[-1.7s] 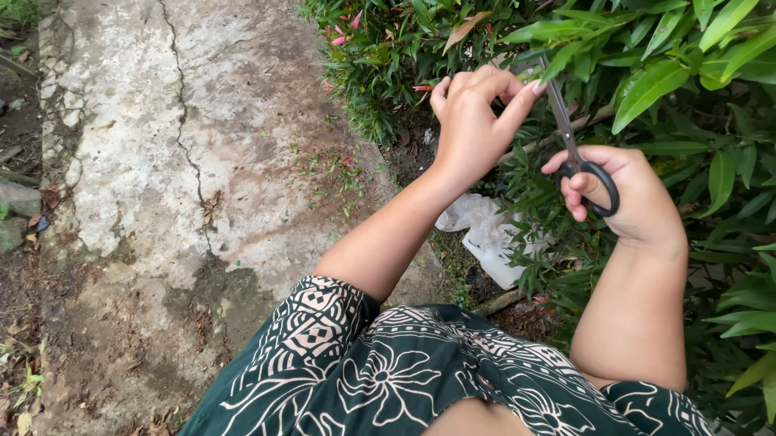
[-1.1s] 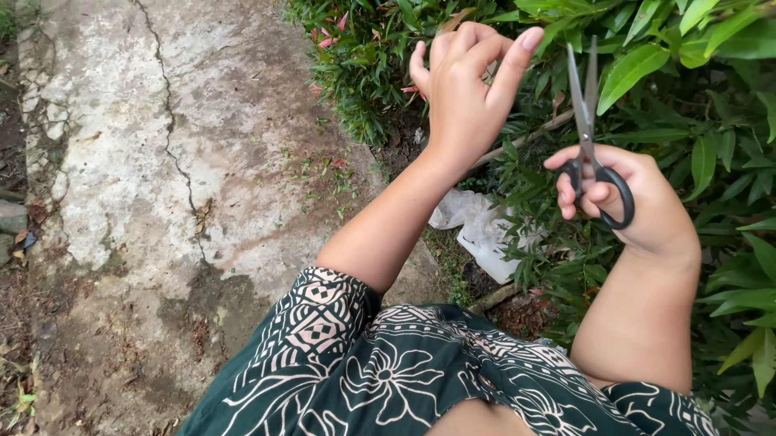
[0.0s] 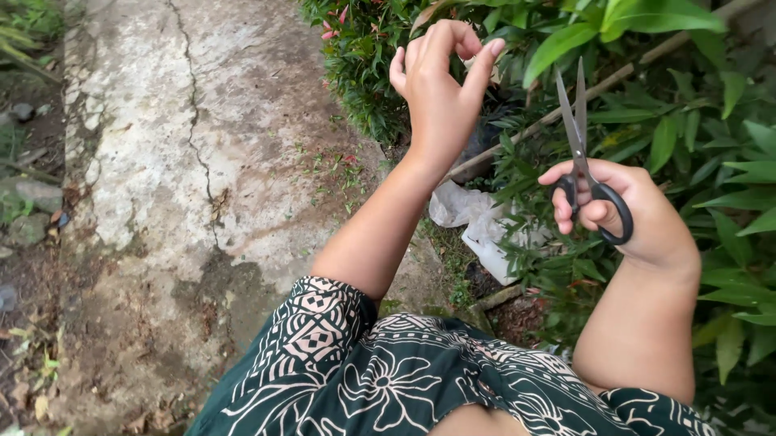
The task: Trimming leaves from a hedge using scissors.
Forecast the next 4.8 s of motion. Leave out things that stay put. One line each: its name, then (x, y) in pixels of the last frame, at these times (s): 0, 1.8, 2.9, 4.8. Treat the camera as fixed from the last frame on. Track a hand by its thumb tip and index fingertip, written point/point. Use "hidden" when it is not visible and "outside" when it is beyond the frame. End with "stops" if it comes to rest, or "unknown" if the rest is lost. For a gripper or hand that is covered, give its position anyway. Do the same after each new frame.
black-handled scissors: (580, 157) (634, 163) (589, 128) (656, 99)
left hand: (501, 45)/(474, 51) outside (480, 105)/(474, 104) unknown
right hand: (584, 206)/(547, 178) (646, 221)/(591, 191) (624, 178)/(540, 154) (667, 153)/(584, 123)

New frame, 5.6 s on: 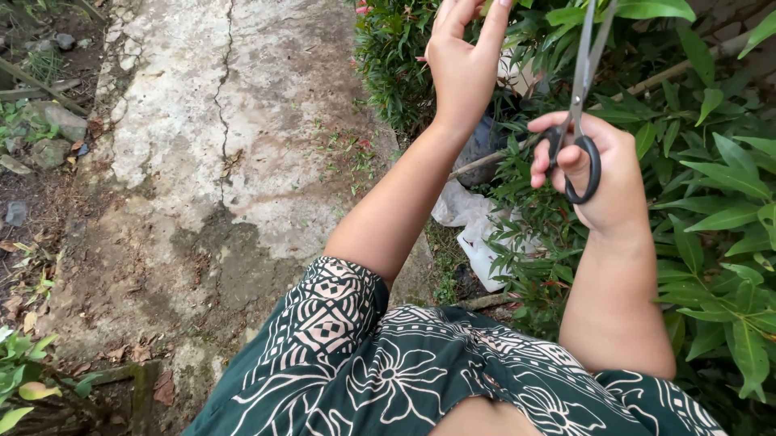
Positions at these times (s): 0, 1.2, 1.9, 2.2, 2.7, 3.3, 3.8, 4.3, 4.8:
black-handled scissors: (576, 107) (569, 138) (566, 312) (634, 367) (684, 366) (663, 376) (710, 385) (700, 376) (682, 369)
left hand: (505, 2)/(497, 0) (506, 112)/(514, 102) (521, 264)/(529, 266) (560, 267)/(566, 274) (670, 291)/(657, 296) (612, 266)/(589, 282) (644, 281)/(617, 288) (703, 353)/(678, 368) (710, 360)/(715, 378)
right hand: (572, 150)/(537, 127) (534, 167)/(535, 152) (560, 346)/(554, 310) (642, 422)/(611, 365) (683, 411)/(652, 365) (664, 429)/(630, 374) outside/(667, 387) (684, 412)/(670, 384) (664, 406)/(659, 378)

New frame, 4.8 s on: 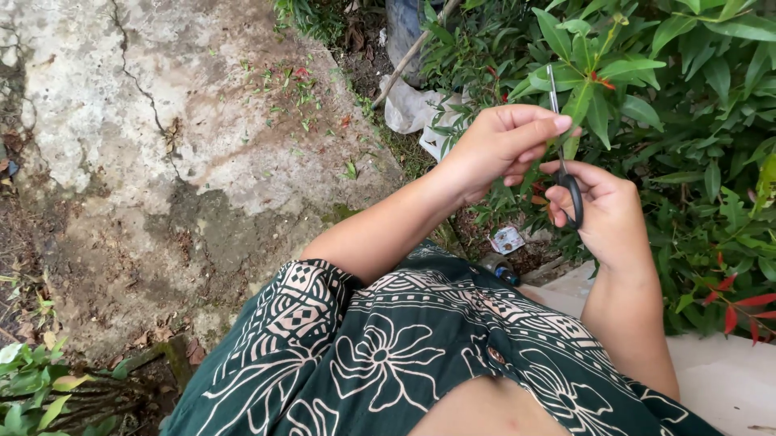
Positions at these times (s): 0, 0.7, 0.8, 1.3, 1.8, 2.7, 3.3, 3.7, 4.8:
black-handled scissors: (561, 151) (536, 172) (542, 172) (562, 184) (570, 189) (574, 176) (613, 157) (572, 142) (566, 180)
left hand: (558, 120)/(571, 138) (495, 102)/(494, 116) (509, 103)/(507, 123) (534, 84)/(550, 131) (529, 108)/(529, 133) (517, 117)/(484, 138) (623, 28)/outside (568, 60)/(568, 54) (583, 33)/(579, 30)
right hand: (550, 189)/(546, 168) (536, 215)/(517, 187) (538, 214)/(523, 188) (558, 223)/(537, 197) (574, 236)/(540, 201) (590, 225)/(539, 191) (679, 211)/(564, 186) (639, 176)/(534, 177) (557, 229)/(529, 190)

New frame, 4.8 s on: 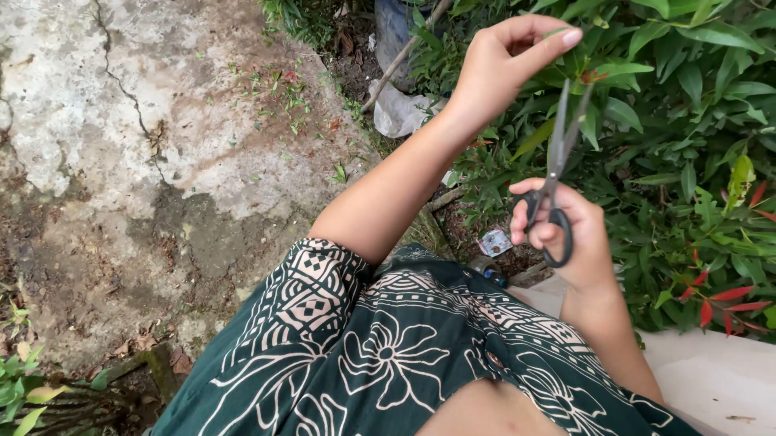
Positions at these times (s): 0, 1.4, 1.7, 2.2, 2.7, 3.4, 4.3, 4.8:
black-handled scissors: (552, 178) (528, 172) (530, 154) (532, 131) (536, 138) (593, 195) (554, 152) (541, 156)
yellow-green leaf: (533, 138) (533, 138) (533, 138) (533, 138) (533, 138) (559, 130) (523, 127) (484, 93)
left hand: (566, 37)/(562, 34) (507, 64)/(503, 57) (522, 78)/(513, 75) (517, 85)/(509, 85) (511, 84)/(503, 75) (557, 132)/(561, 146) (523, 125)/(520, 141) (494, 96)/(473, 97)
right hand: (544, 225)/(517, 188) (514, 197)/(505, 191) (516, 179)/(507, 175) (519, 159)/(512, 158) (521, 169)/(516, 166) (586, 238)/(574, 216) (553, 178)/(544, 177) (536, 192)/(524, 182)

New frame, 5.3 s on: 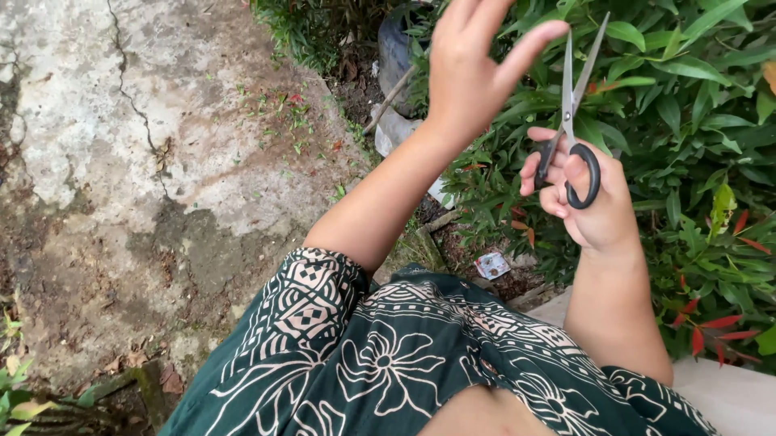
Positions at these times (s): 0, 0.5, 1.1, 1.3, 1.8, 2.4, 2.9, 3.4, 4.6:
black-handled scissors: (567, 117) (554, 96) (539, 85) (535, 79) (542, 89) (544, 89) (530, 92) (474, 113) outside
left hand: (552, 20)/outside (534, 2)/outside (524, 27)/(518, 12) (513, 35)/(513, 22) (508, 35)/(507, 24) outside (510, 43)/(509, 33) (422, 57)/(403, 23) outside
right hand: (577, 153)/(537, 135) (570, 126)/(529, 118) (552, 109)/(515, 109) (541, 109)/(516, 103) (545, 121)/(528, 117) (554, 121)/(518, 118) (529, 118)/(514, 117) (481, 146)/(460, 133) (316, 7)/(320, 3)

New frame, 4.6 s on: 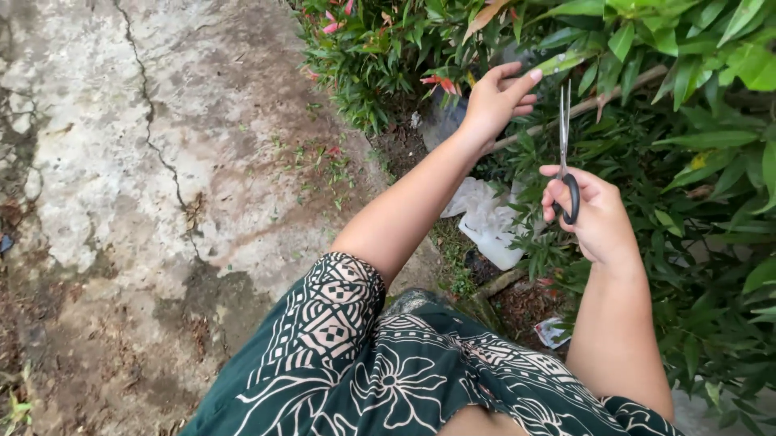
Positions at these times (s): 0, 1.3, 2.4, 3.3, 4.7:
black-handled scissors: (564, 155) (542, 102) (512, 60) (488, 26) (478, 30)
left hand: (536, 73)/(522, 65) (488, 35)/(499, 32) (480, 14)/(477, 19) outside unknown
right hand: (553, 185)/(544, 171) (530, 131)/(522, 118) (501, 86)/(498, 89) (486, 46)/(471, 57) (471, 51)/(459, 61)

